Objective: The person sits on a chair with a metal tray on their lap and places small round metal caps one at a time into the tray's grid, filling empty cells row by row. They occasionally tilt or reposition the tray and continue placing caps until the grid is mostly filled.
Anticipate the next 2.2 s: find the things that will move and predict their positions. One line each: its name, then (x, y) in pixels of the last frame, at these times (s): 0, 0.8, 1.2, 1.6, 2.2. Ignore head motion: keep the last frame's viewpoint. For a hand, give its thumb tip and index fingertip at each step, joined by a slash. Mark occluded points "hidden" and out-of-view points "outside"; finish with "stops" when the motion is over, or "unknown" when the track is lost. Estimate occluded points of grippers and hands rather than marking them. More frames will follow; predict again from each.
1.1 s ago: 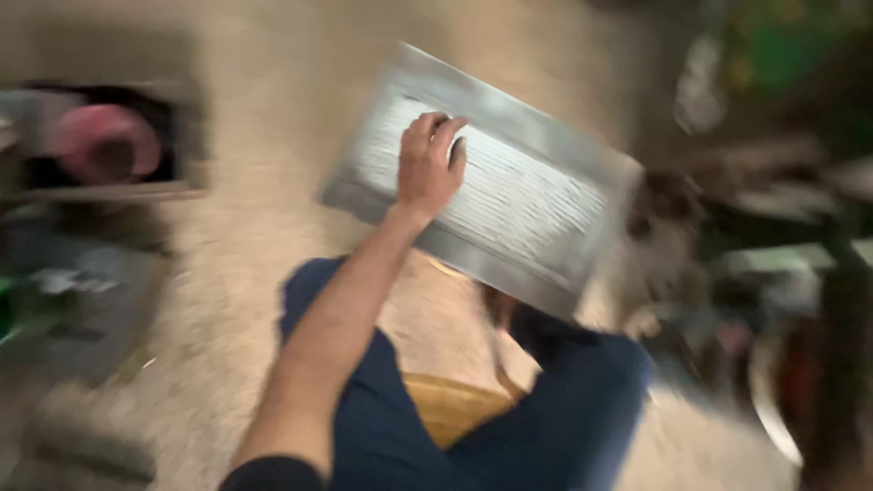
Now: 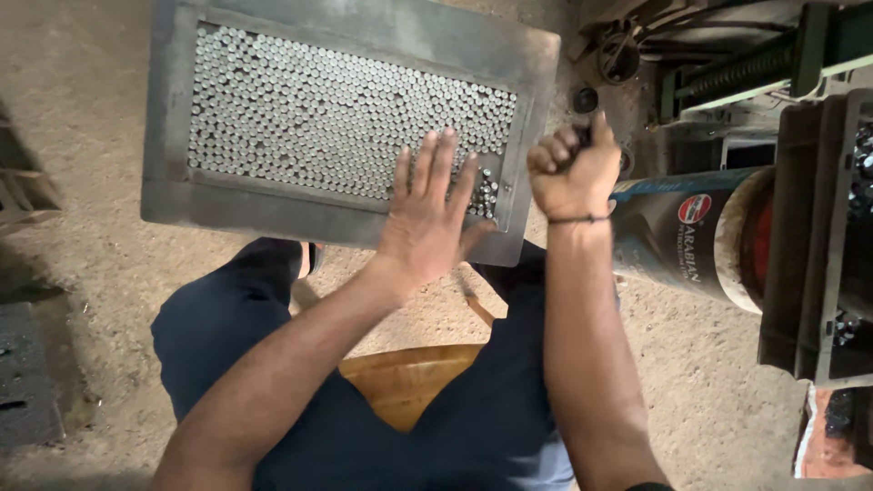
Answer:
handful of small metal caps: (581, 138) (459, 179) (444, 185) hidden hidden
left hand: (490, 226)/(468, 156) (439, 150)/(469, 158) (470, 183)/(465, 178) (463, 204)/(463, 200) (462, 209)/(456, 204)
right hand: (606, 112)/(584, 127) (533, 149)/(504, 163) (524, 215)/(523, 199) (504, 190)/(505, 179) (503, 173)/(508, 166)

